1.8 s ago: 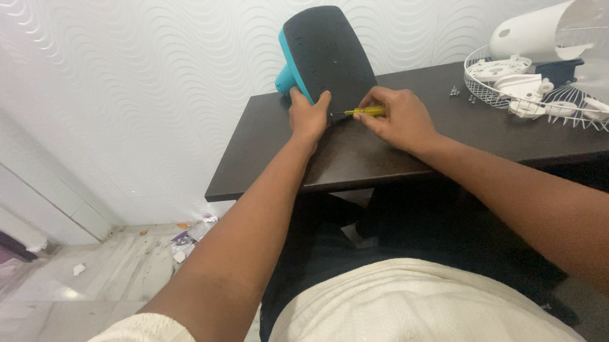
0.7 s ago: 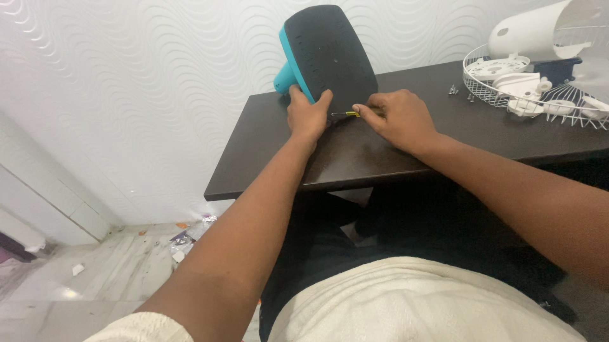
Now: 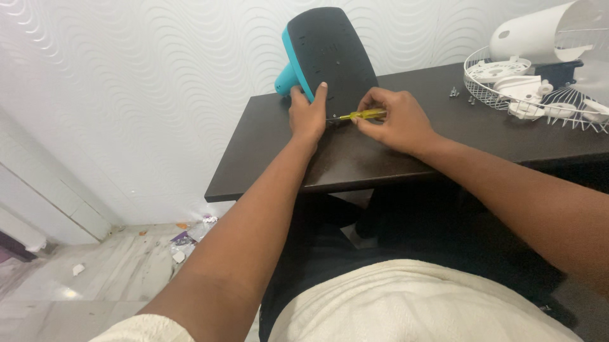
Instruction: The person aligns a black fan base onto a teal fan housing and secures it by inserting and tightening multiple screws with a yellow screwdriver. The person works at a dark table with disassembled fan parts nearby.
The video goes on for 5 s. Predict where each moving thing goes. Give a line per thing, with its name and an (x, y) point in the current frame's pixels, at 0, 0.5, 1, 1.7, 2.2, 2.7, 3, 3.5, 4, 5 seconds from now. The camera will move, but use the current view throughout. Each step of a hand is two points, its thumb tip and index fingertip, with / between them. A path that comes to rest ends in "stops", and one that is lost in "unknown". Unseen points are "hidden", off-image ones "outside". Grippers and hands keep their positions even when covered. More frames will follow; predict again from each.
black and teal fan base: (326, 61) (326, 61) (322, 64) (317, 65) stops
yellow screwdriver: (362, 115) (365, 113) (359, 114) (346, 114) (349, 117) (352, 120) (353, 121) (355, 120) (356, 118) (340, 124)
right hand: (356, 120)/(363, 113) (362, 117)/(372, 110) (347, 124)/(358, 108) (348, 118)/(354, 111) (351, 121)/(357, 113) (351, 117)/(360, 117) (360, 129)/(356, 116) (353, 126)/(363, 126) (358, 128)/(356, 112) (349, 124)/(348, 122)

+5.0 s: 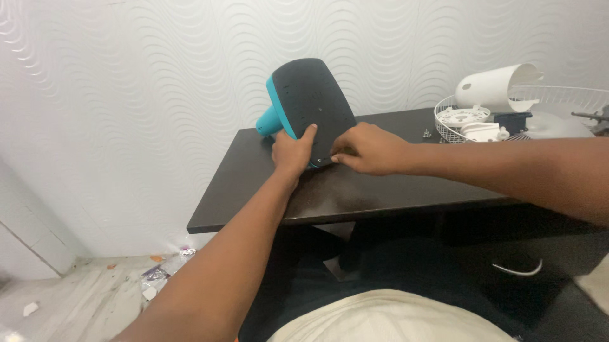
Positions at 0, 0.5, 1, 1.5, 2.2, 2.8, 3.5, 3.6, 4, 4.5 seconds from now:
black and teal fan base: (306, 108) (310, 108) (299, 109) (297, 109) (305, 105) (293, 105) (324, 110) (326, 110) (335, 108) (337, 108)
yellow screwdriver: (328, 159) (384, 157) (401, 163) stops
small silver screw: (319, 160) (313, 92) stops
left hand: (314, 126)/(302, 129) (311, 123)/(286, 125) (287, 119)/(265, 120) (286, 119)/(261, 122) (314, 139)/(273, 126) (289, 123)/(275, 125) (314, 122)/(300, 116) (316, 122)/(310, 118) (325, 122)/(317, 118) (328, 123)/(322, 123)
right hand: (337, 161)/(336, 159) (381, 164)/(387, 156) (437, 133)/(436, 126) (430, 135)/(431, 133) (343, 154)/(347, 148) (347, 146)/(346, 140) (344, 149)/(341, 144) (342, 149)/(340, 144) (337, 156)/(336, 152) (338, 155)/(336, 152)

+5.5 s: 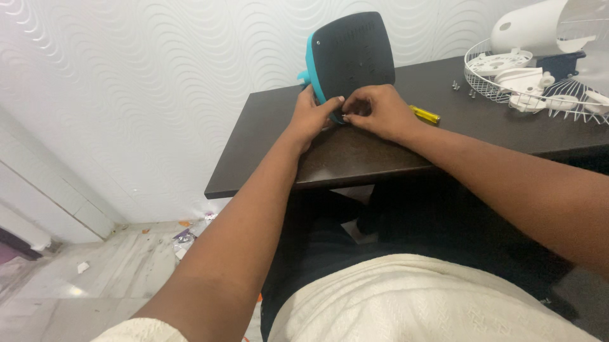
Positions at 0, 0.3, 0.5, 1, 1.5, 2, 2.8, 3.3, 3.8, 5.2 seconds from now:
black and teal fan base: (349, 63) (349, 63) (348, 63) (343, 65) (333, 64) (337, 66) stops
yellow screwdriver: (422, 114) (422, 114) (422, 114) (410, 110) (403, 107) (374, 106) (366, 112) stops
left hand: (341, 98)/(333, 88) (342, 98)/(334, 88) (342, 98)/(334, 89) (336, 95)/(324, 84) (328, 94)/(315, 82) (337, 96)/(323, 85) stops
right hand: (347, 119)/(347, 111) (349, 119)/(349, 111) (347, 119)/(350, 112) (370, 109)/(379, 99) (402, 112)/(406, 104) (371, 116)/(366, 106) (366, 117)/(361, 110) (367, 121)/(366, 111) (372, 124)/(372, 106) (366, 115)/(373, 111)

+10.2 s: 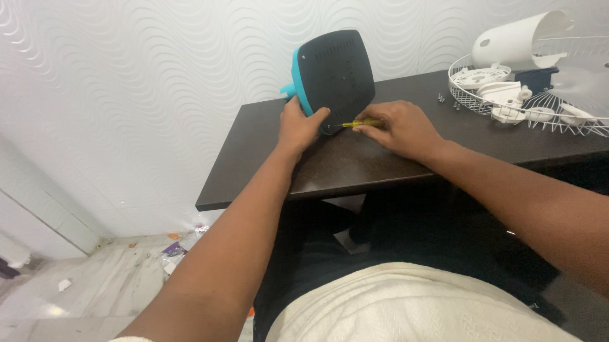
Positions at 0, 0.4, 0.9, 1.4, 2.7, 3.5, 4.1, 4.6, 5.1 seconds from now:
black and teal fan base: (331, 79) (332, 79) (332, 79) (328, 80) (325, 81) (327, 83) (331, 83) (302, 80) (297, 82)
yellow screwdriver: (358, 123) (357, 124) (346, 124) (344, 126) hidden hidden (377, 124) (385, 128) (385, 128)
small silver screw: (329, 126) (330, 126) (325, 127) (319, 126) (309, 130) (308, 130) (278, 35) stops
left hand: (326, 111)/(314, 101) (327, 109)/(315, 99) (325, 109)/(315, 105) (325, 111)/(315, 108) (322, 110)/(316, 115) (321, 111)/(317, 121) (327, 108)/(318, 112) (278, 97)/(250, 104) (274, 102)/(255, 107)
right hand: (356, 131)/(361, 123) (355, 132)/(358, 120) (348, 122)/(357, 125) (353, 134)/(350, 120) (350, 129)/(350, 125) (336, 133)/(338, 132) (372, 134)/(380, 124) (412, 94)/(414, 92) (444, 96)/(441, 91)

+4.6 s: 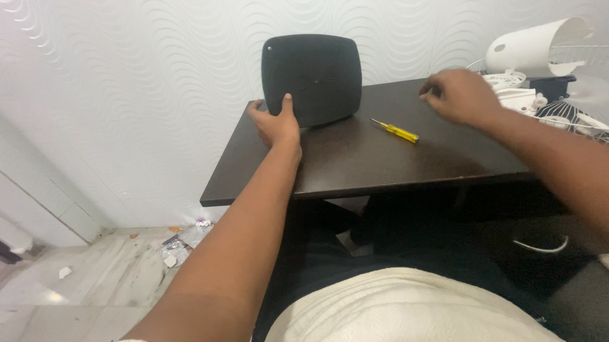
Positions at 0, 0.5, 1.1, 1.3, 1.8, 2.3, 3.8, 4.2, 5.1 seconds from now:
black and teal fan base: (312, 81) (308, 82) (308, 81) (308, 79) (308, 67) (319, 77) (332, 69) stops
yellow screwdriver: (397, 131) (397, 131) (397, 131) (397, 131) (397, 131) (397, 131) (397, 131) (397, 131) (411, 120)
small silver screw: hidden (448, 103) (422, 104) (413, 105) (385, 111) (385, 108) (384, 107) (383, 106) (403, 106)
left hand: (288, 96)/(259, 102) (284, 101)/(264, 105) (284, 100)/(263, 103) (284, 98)/(262, 100) (275, 63)/(259, 57) (296, 31)/(278, 26) (312, 85)/(303, 95) (319, 94)/(303, 96) (320, 92)/(305, 96)
right hand: (422, 99)/(424, 97) (453, 103)/(450, 98) (441, 105)/(440, 106) (419, 106)/(415, 104) (390, 114)/(387, 110) (392, 114)/(386, 108) (387, 106)/(388, 104) (384, 109)/(382, 104) (400, 117)/(406, 104)

